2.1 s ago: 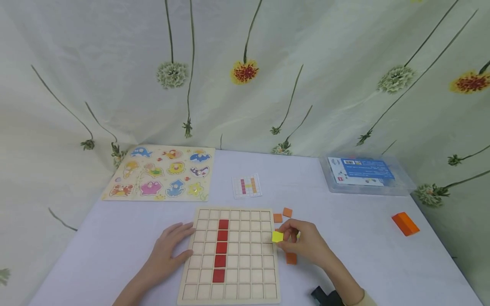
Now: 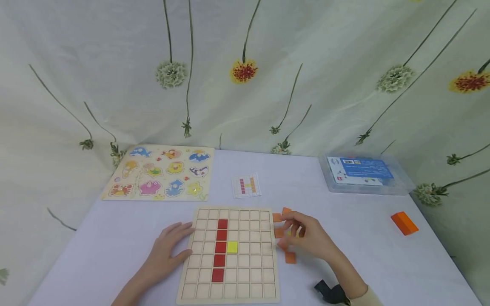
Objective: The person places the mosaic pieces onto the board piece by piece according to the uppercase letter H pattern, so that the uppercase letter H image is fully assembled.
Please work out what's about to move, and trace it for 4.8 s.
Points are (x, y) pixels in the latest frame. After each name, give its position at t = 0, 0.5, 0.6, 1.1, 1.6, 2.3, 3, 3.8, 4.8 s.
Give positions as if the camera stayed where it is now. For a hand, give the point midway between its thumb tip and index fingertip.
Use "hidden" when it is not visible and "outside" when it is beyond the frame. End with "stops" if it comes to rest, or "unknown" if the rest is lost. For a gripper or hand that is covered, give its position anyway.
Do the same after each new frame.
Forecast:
yellow square tile: (293, 235) (293, 235) (293, 235) (293, 235) (293, 235) (292, 235) (295, 232) (275, 229) (245, 246)
right hand: (270, 230) (289, 224) (289, 224) (287, 229) (285, 232) (284, 234) (286, 233) (268, 232) (237, 249)

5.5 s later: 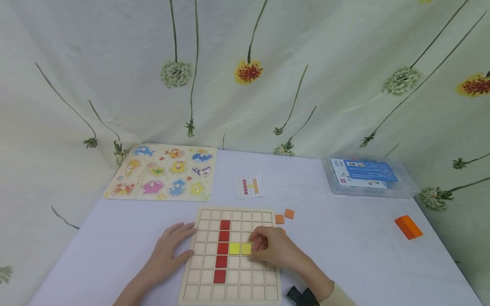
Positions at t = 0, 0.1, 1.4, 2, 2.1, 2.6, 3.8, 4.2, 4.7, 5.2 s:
orange square tile: (289, 213) (289, 213) (289, 213) (289, 213) (289, 213) (289, 214) (280, 217) (263, 222) (258, 225) (257, 226)
right hand: (240, 249) (243, 245) (284, 210) (283, 214) (283, 214) (282, 214) (272, 218) (255, 224) (250, 228) (258, 218)

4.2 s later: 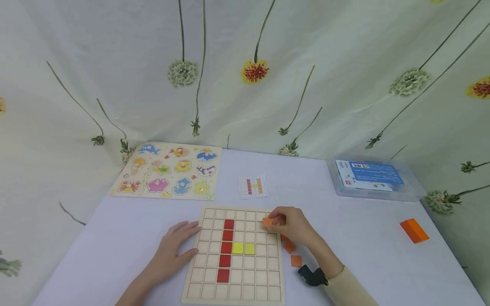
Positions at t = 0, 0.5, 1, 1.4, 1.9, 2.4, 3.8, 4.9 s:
orange square tile: (283, 220) (283, 220) (283, 220) (283, 220) (283, 220) (283, 220) (285, 217) (264, 234)
right hand: (259, 224) (254, 228) (262, 218) (282, 208) (279, 216) (277, 220) (278, 218) (257, 236)

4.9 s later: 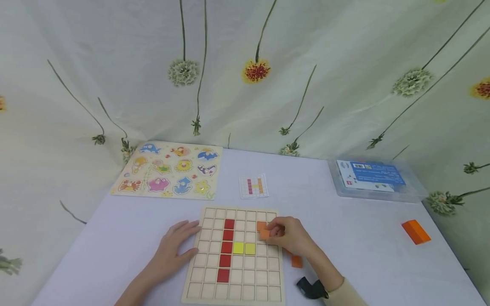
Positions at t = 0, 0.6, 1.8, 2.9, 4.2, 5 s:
orange square tile: (285, 235) (285, 235) (285, 235) (285, 235) (286, 230) (263, 248)
right hand: (257, 236) (254, 238) (281, 231) (278, 234) (279, 231) (256, 248)

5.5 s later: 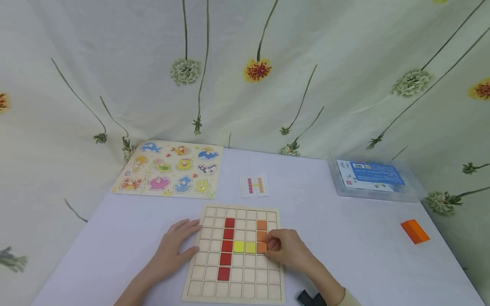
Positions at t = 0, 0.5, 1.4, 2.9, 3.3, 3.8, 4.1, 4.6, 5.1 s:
orange square tile: (289, 246) (289, 246) (289, 246) (289, 246) (289, 247) (291, 244) (290, 241) (270, 254) (262, 261)
right hand: (255, 249) (267, 240) (284, 241) (281, 245) (281, 245) (284, 245) (282, 243) (263, 256) (256, 263)

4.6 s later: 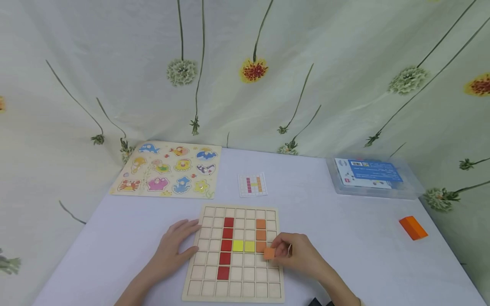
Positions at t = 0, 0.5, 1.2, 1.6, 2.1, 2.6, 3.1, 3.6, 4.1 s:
orange square tile: (269, 253) (261, 260) stops
right hand: (262, 255) (255, 262) (274, 238) (293, 240) (292, 244) (288, 252) (286, 258) (287, 259) (289, 255)

